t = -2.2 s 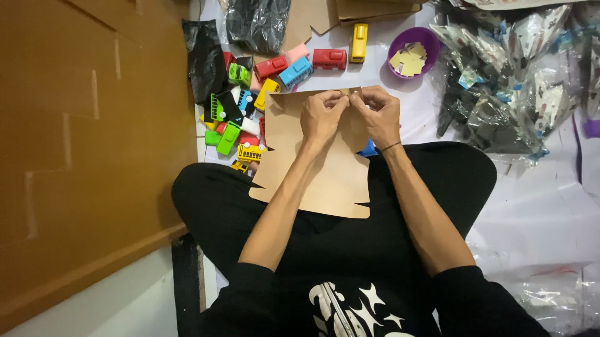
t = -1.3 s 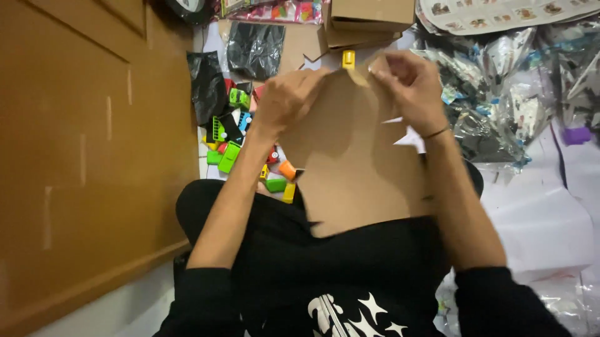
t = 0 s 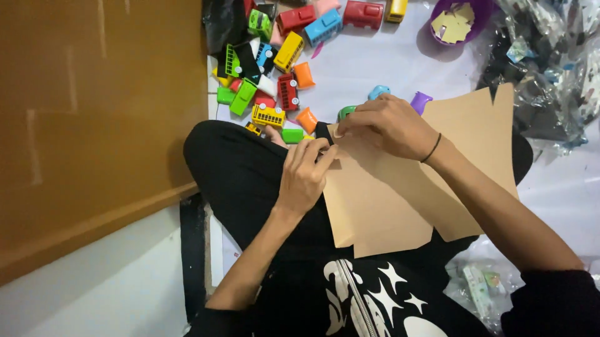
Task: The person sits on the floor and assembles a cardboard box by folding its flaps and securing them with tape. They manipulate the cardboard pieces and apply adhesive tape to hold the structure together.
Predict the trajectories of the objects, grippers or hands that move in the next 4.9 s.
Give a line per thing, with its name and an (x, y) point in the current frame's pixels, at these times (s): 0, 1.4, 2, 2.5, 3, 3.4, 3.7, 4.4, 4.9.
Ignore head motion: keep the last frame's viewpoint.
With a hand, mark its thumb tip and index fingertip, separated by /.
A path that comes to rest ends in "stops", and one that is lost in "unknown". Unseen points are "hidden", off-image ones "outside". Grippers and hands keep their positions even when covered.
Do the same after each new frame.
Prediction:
brown cardboard box blank: (422, 176) (429, 140) (431, 150) (428, 147) (413, 141) (410, 144) (398, 154) stops
left hand: (324, 148)/(336, 149) (357, 101)/(348, 106) (377, 122)/(371, 121) (348, 81)/(347, 79) (369, 63)/(371, 64) (368, 68)/(369, 71) (370, 71)/(372, 73) stops
right hand: (351, 128)/(347, 130) (364, 89)/(364, 83) (362, 99)/(368, 101) (365, 62)/(371, 69) (373, 54)/(381, 58) (373, 56)/(382, 69) (381, 57)/(380, 68) (380, 61)/(379, 74) (380, 64)/(382, 71)

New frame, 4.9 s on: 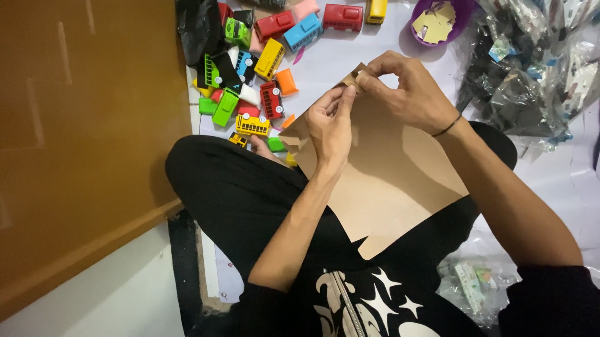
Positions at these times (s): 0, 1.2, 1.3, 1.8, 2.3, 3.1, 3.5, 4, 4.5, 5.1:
brown cardboard box blank: (384, 167) (389, 168) (387, 168) (384, 168) (386, 170) (384, 172) (388, 170) (390, 149) (392, 144) (392, 150)
left hand: (352, 87)/(353, 89) (358, 89)/(356, 88) (358, 89)/(358, 87) (357, 84)/(361, 81) (352, 88)/(355, 85) (352, 84)/(352, 80) (351, 77)/(364, 49) (348, 54)/(353, 55) (324, 71)/(331, 71) (317, 108)/(330, 110)
right hand: (359, 78)/(362, 84) (359, 86)/(359, 83) (358, 87)/(357, 79) (364, 76)/(365, 86) (359, 88)/(358, 80) (365, 80)/(362, 77) (399, 68)/(374, 63) (367, 51)/(360, 55) (345, 72)/(354, 65) (385, 106)/(376, 105)

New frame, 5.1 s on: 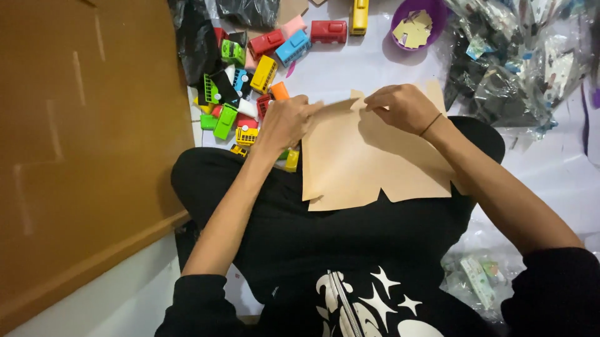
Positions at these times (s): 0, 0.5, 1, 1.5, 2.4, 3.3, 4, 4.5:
brown cardboard box blank: (384, 148) (376, 130) (374, 121) (378, 124) (380, 101) (366, 95) (366, 85) (362, 87)
left hand: (310, 114)/(323, 114) (302, 94)/(313, 87) (304, 93)/(314, 81) (306, 90)/(314, 90) (301, 75)/(307, 72) (307, 92)/(301, 97) (322, 133)/(317, 130) (310, 130)/(310, 132)
right hand: (374, 108)/(366, 107) (338, 90)/(332, 88) (332, 93)/(327, 77) (320, 86)/(316, 87) (341, 67)/(330, 69) (319, 163)/(325, 157) (318, 151)/(313, 147) (318, 148)/(317, 149)

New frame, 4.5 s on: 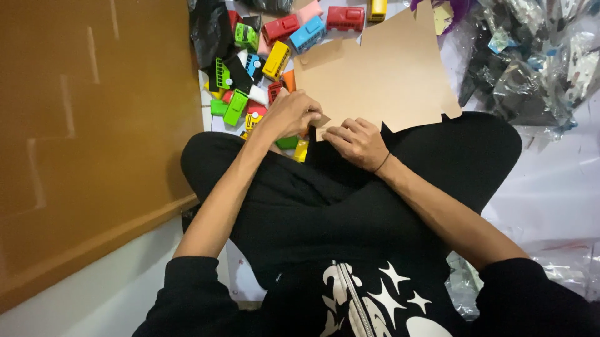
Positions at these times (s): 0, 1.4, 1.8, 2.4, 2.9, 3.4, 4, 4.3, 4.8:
brown cardboard box blank: (377, 75) (374, 81) (378, 92) (377, 86) (395, 77) (413, 73) (428, 82) (426, 85) (423, 84)
left hand: (321, 118)/(320, 120) (315, 111)/(318, 108) (319, 123)/(316, 125) (322, 150)/(324, 150) (351, 145)/(348, 145) (397, 138)/(391, 136) (429, 151)/(425, 148) (425, 154)/(427, 155) (420, 154)/(420, 154)
right hand: (328, 136)/(327, 137) (335, 126)/(327, 129) (324, 142)/(322, 142) (338, 145)/(331, 154) (360, 145)/(374, 139) (406, 139)/(415, 139) (436, 155)/(452, 146) (433, 155)/(453, 145) (424, 160)/(450, 144)

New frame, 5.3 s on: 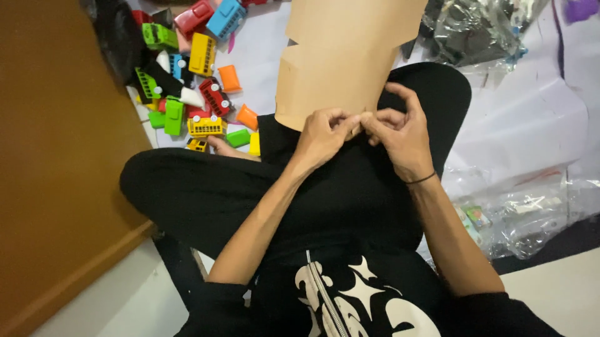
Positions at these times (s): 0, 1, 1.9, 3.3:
brown cardboard box blank: (347, 45) (222, 20) (236, 25) (236, 23)
left hand: (360, 119)/(358, 121) (270, 70)/(274, 84) (282, 84)/(284, 87) (282, 88)/(280, 89)
right hand: (364, 120)/(386, 88) (276, 70)/(283, 69) (288, 80)/(300, 63) (281, 87)/(297, 57)

